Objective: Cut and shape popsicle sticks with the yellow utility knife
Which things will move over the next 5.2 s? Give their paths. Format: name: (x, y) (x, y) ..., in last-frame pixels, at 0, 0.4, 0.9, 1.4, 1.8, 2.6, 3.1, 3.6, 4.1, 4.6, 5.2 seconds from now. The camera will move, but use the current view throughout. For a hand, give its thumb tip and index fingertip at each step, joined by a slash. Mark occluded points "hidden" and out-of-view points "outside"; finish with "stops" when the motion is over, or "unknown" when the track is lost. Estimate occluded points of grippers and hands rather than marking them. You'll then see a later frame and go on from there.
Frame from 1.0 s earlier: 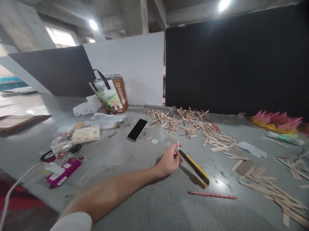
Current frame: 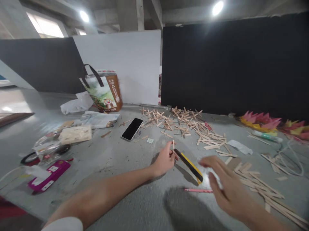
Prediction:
yellow and black utility knife: (189, 165) (188, 165) (189, 165) (189, 168) (190, 169) (186, 165) (185, 163) (203, 168) (203, 157) (203, 158) (197, 167)
wooden popsicle stick: (173, 148) (174, 148) (174, 148) (174, 151) (175, 152) (175, 154) (176, 155) (177, 153) (180, 159) (181, 163) (182, 162)
left hand: (177, 155)/(177, 147) (177, 154)/(177, 145) (177, 156)/(178, 146) (177, 157)/(179, 148) (177, 158)/(180, 149) (177, 155)/(182, 147) (180, 157)/(185, 148) (182, 150)/(175, 136) (185, 167)/(184, 153) (187, 170)/(182, 163) (184, 169)/(183, 162)
right hand: (203, 172)/(196, 161) (190, 171)/(183, 157) (190, 170)/(184, 161) (190, 173)/(183, 161) (192, 174)/(185, 161) (192, 175)/(185, 158) (196, 183)/(186, 162) (210, 181)/(201, 157) (207, 162)/(200, 148) (207, 161)/(197, 150) (202, 166)/(190, 161)

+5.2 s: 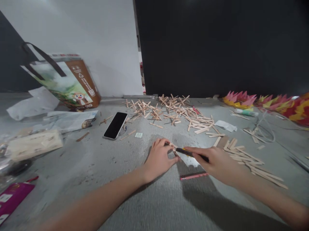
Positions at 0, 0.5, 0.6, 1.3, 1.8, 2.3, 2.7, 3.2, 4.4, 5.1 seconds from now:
yellow and black utility knife: (191, 154) (191, 155) (191, 155) (182, 151) (183, 149) (183, 137) (179, 141) (181, 144) (179, 140) (180, 143)
wooden popsicle stick: (175, 152) (175, 152) (175, 152) (174, 151) (174, 149) (166, 128) (164, 130) stops
left hand: (178, 158)/(176, 152) (178, 158)/(175, 153) (178, 158)/(175, 153) (180, 156)/(173, 143) (173, 151)/(167, 133) (169, 135)/(168, 126) (168, 136)/(166, 127) (168, 138)/(169, 129) (167, 137)/(168, 127) (167, 139)/(168, 126)
right hand: (196, 153)/(184, 149) (196, 155)/(183, 151) (197, 155)/(183, 151) (189, 153)/(188, 158) (190, 148)/(182, 150) (186, 141)/(177, 132) (182, 145)/(173, 136) (184, 145)/(175, 137) (182, 142)/(173, 136) (182, 146)/(175, 137)

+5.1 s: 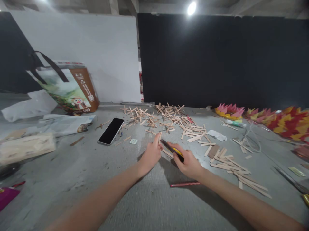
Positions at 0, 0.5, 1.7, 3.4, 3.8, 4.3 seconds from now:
yellow and black utility knife: (172, 151) (171, 149) (169, 151) hidden (173, 145) (173, 148)
left hand: (161, 146)/(163, 134) (159, 148)/(161, 135) (159, 146)/(161, 135) (181, 155)/(189, 140) (158, 137)/(154, 129) (161, 143)/(161, 135)

